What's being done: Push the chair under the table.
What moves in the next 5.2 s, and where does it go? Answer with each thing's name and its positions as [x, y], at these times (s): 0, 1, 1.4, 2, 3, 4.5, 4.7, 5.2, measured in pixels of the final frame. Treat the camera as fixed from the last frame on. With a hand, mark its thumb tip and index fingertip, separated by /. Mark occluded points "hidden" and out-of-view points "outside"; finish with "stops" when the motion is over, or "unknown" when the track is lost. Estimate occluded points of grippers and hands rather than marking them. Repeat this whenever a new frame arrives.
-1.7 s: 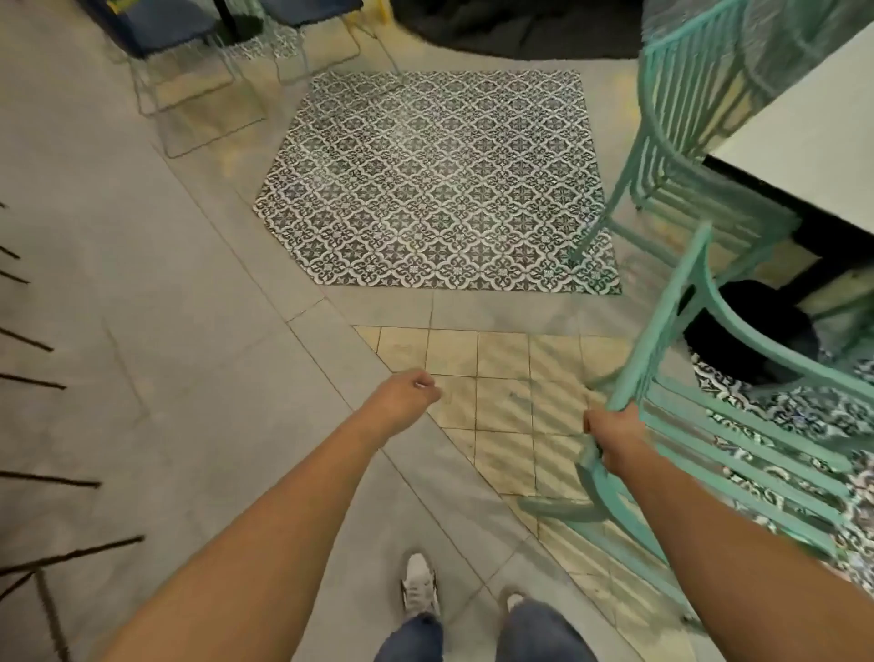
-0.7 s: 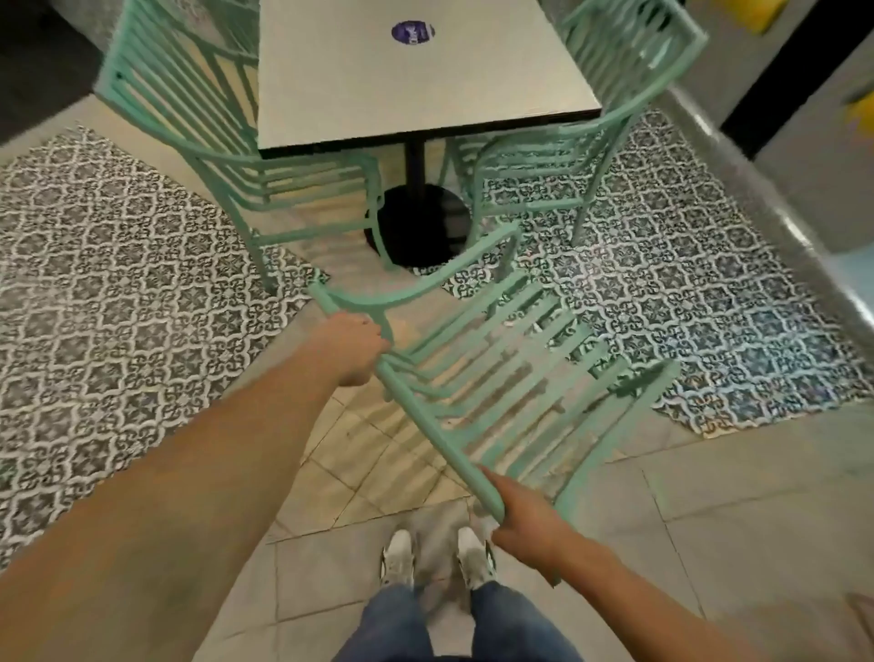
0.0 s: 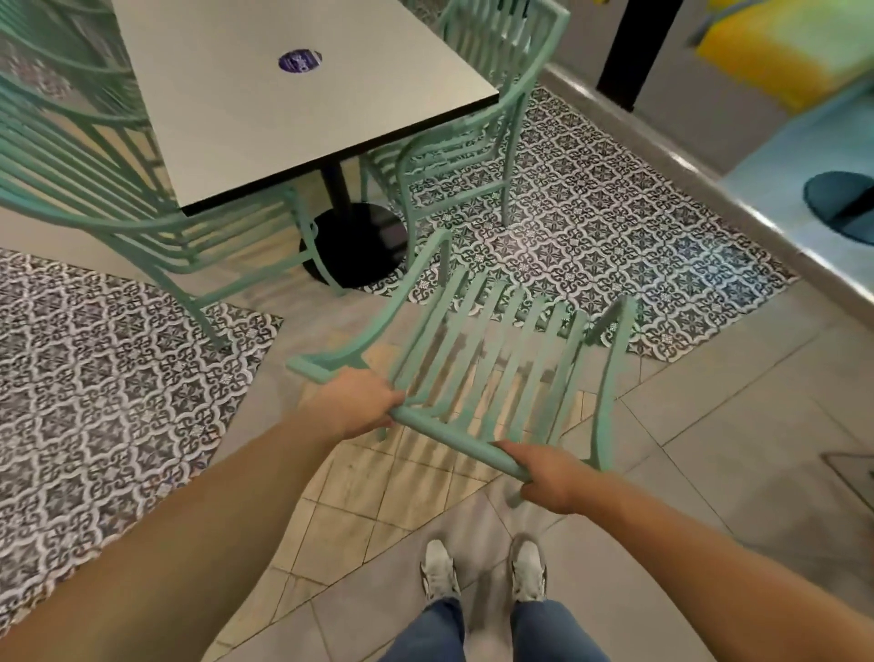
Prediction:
mint green slatted armchair: [485, 366] [453, 349] [460, 359] [438, 342] [406, 290] [401, 285] stops
left hand: [394, 419]/[388, 402] [489, 434]/[460, 429] [387, 446]/[358, 478] [377, 417]/[366, 432] [338, 317]/[333, 334] [340, 301]/[331, 319] [339, 304]/[332, 318] [348, 286]/[323, 289]
right hand: [521, 486]/[488, 444] [609, 386]/[568, 374] [683, 334]/[698, 343] [618, 313]/[622, 313] [550, 219]/[550, 214] [545, 215]/[543, 211] [545, 214]/[543, 214] [517, 196]/[525, 187]

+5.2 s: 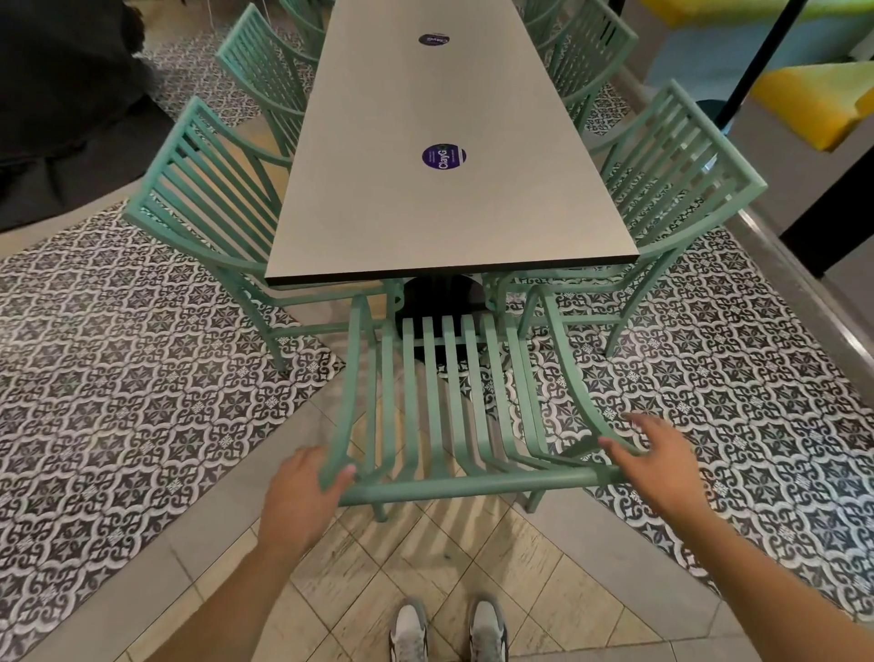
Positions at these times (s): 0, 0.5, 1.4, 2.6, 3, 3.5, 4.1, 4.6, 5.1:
mint green slatted armchair: [451, 410] [452, 408] [452, 410] [718, 169] stops
left hand: [350, 463]/[330, 444] [390, 502]/[385, 488] [399, 507]/[389, 490] [422, 411]/[413, 395] [544, 411]/[537, 404] [793, 337]/[770, 320] [819, 184]/[807, 190] [813, 127]/[820, 127] [743, 122]/[740, 135]
right hand: [595, 436]/[616, 416] [584, 487]/[593, 465] [587, 489]/[596, 466] [583, 437]/[604, 422] [703, 471]/[719, 455] outside outside outside/[859, 121] [768, 86]/[751, 92]

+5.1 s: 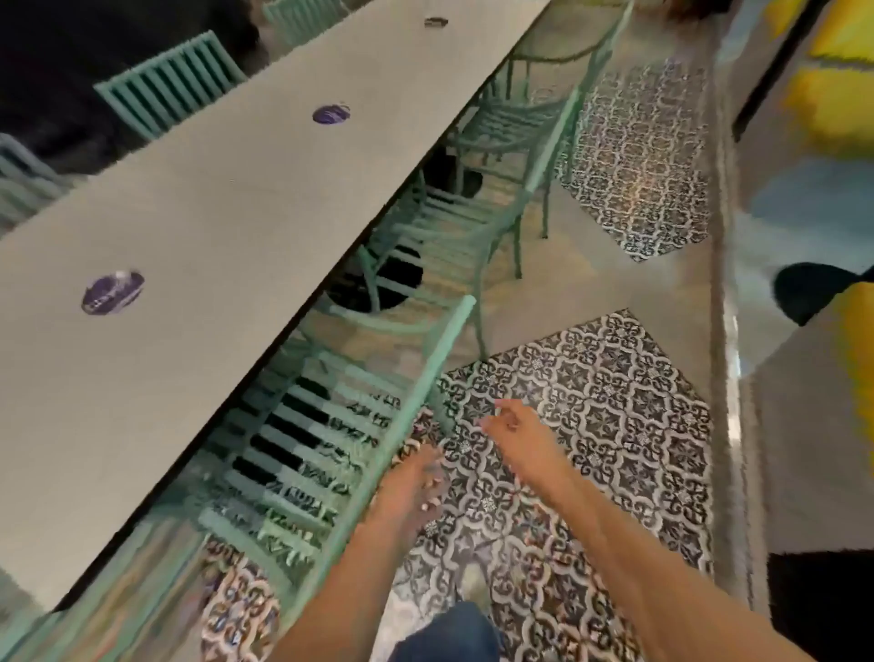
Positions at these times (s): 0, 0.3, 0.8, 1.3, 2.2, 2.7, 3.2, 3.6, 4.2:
mint green slatted armchair: [321, 444] [321, 444] [335, 423] [332, 416] [335, 403] stops
left hand: [433, 448]/[442, 460] [394, 442]/[422, 459] [310, 558]/[314, 570] [310, 566]/[322, 559] [322, 529]/[334, 526] [323, 536]/[337, 534] [330, 533]/[339, 533] stops
right hand: [480, 413]/[489, 397] [442, 354]/[456, 351] [446, 314]/[447, 317] [446, 317]/[451, 318] [446, 298]/[449, 295] stops

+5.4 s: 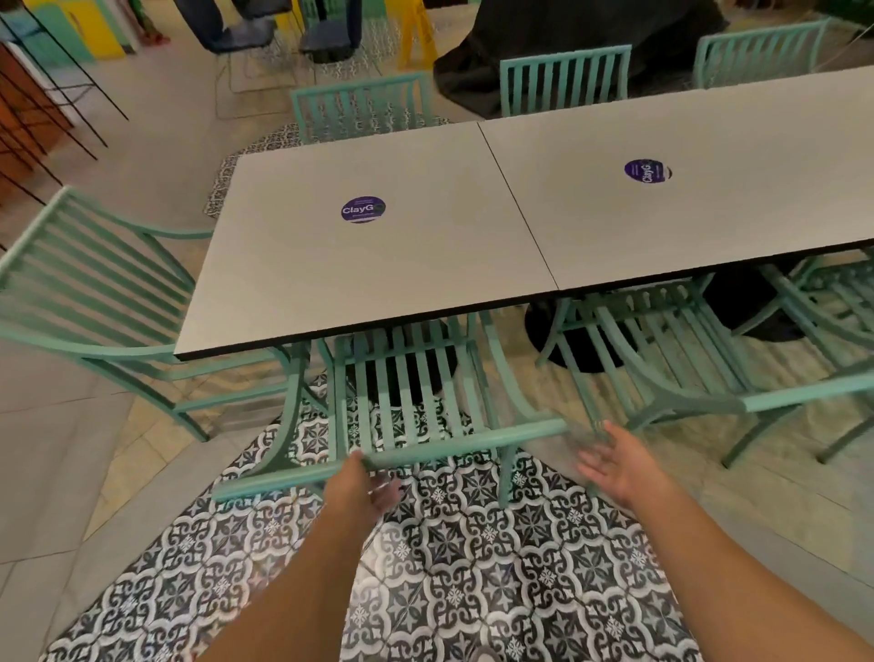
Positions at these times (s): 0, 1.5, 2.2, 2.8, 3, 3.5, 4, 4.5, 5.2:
left hand: [372, 455]/[381, 467] [254, 465]/[257, 479] [262, 471]/[269, 479] [268, 411]/[253, 424] [416, 378]/[400, 359] [780, 416]/[764, 380] [872, 386]/[838, 359] [838, 394]/[814, 391] [830, 383]/[802, 385]
right hand: [597, 426]/[597, 426] [523, 418]/[519, 424] [527, 417]/[528, 416] [607, 418]/[604, 435] [652, 431]/[679, 423] outside outside outside outside

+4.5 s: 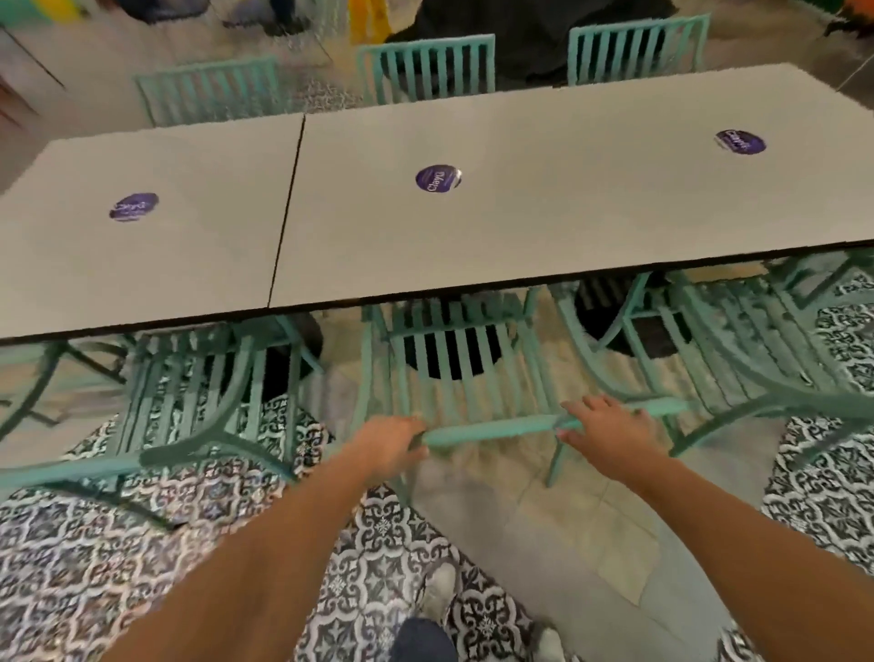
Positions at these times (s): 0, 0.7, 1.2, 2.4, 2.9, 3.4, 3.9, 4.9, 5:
left hand: [426, 446]/[422, 439] [425, 433]/[416, 431] [432, 416]/[420, 410] [435, 414]/[424, 413] [373, 404]/[338, 431] [385, 399]/[379, 408] [386, 398]/[381, 405] [395, 400]/[391, 408] [389, 403]/[388, 411]
right hand: [557, 425]/[563, 402] [570, 410]/[577, 398] [572, 392]/[580, 383] [574, 392]/[580, 383] [636, 360]/[679, 374] [620, 368]/[637, 381] [622, 369]/[639, 380] [629, 368]/[637, 375] [632, 371]/[632, 379]

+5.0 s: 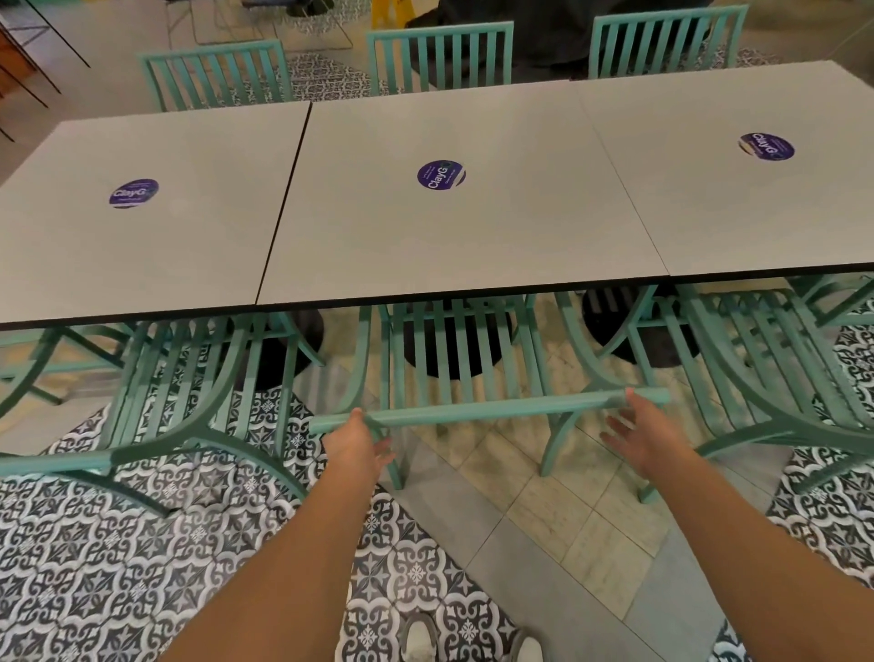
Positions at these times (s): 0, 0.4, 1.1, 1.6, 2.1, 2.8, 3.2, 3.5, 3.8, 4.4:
mint green slatted armchair: [462, 363] [483, 357] stops
mint green slatted armchair: [776, 363] [776, 363] [776, 363] [776, 363] [769, 367] [768, 372] [764, 372] [753, 370] [750, 368] [753, 363]
left hand: [365, 413]/[365, 420] [392, 425]/[396, 438] outside outside outside outside outside outside outside outside
right hand: [621, 393]/[623, 400] [634, 453]/[641, 456] outside outside outside outside outside outside outside outside

